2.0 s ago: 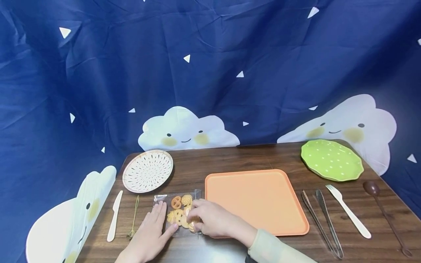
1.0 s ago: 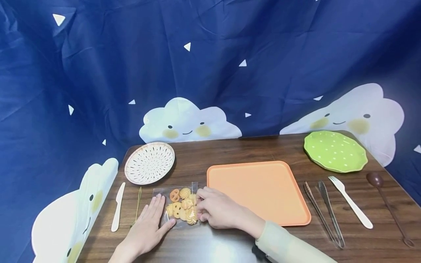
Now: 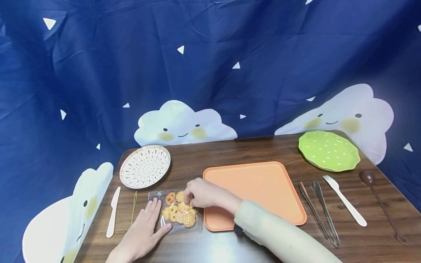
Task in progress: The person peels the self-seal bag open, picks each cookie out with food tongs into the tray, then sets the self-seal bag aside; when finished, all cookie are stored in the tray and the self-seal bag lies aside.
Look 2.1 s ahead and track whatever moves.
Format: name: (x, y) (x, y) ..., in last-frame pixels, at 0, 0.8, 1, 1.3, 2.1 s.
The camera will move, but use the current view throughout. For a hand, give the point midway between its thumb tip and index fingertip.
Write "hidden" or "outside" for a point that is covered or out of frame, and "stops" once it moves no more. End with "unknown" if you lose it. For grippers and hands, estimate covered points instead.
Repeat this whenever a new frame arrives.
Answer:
left hand: (171, 212) (168, 209) (168, 208) (167, 207) (176, 202)
right hand: (195, 203) (201, 206) (203, 211) stops

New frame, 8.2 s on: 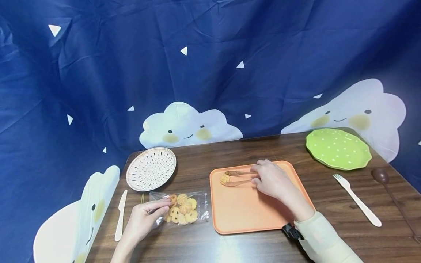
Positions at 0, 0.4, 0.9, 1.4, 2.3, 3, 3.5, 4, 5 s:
metal food tongs: (250, 177) (242, 178) (219, 201) (226, 195) (210, 204) (236, 184) (245, 185) (244, 191) (264, 176)
flower-shaped cookie: (185, 208) (185, 208) (185, 208) (185, 208) (186, 208) (211, 199) (220, 204) (223, 202) (242, 180)
right hand: (256, 175) (247, 178) (227, 198) (232, 193) (216, 203) (242, 185) (253, 184) (252, 192) (270, 173)

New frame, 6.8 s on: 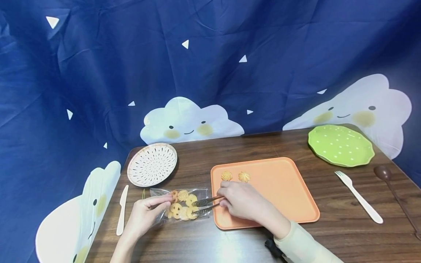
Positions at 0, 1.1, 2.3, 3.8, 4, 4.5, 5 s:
metal food tongs: (218, 201) (233, 184) (252, 183) (216, 199) (214, 199) (219, 197) (240, 181)
yellow ring cookie: (193, 213) (208, 192) (228, 192) hidden hidden hidden (229, 192)
yellow ring cookie: (191, 200) (191, 200) (191, 200) (191, 200) (191, 206) (195, 209) (214, 189)
right hand: (227, 202) (241, 185) (259, 182) (222, 200) (223, 201) (225, 199) (247, 182)

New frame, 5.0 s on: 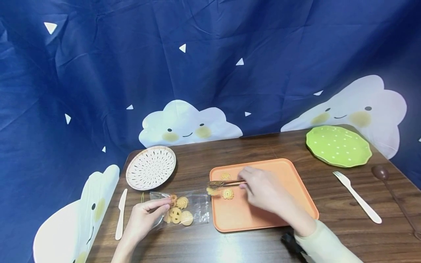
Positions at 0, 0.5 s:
metal food tongs: (239, 183) (283, 167)
yellow ring cookie: (213, 191) (260, 171)
right hand: (246, 183) (292, 168)

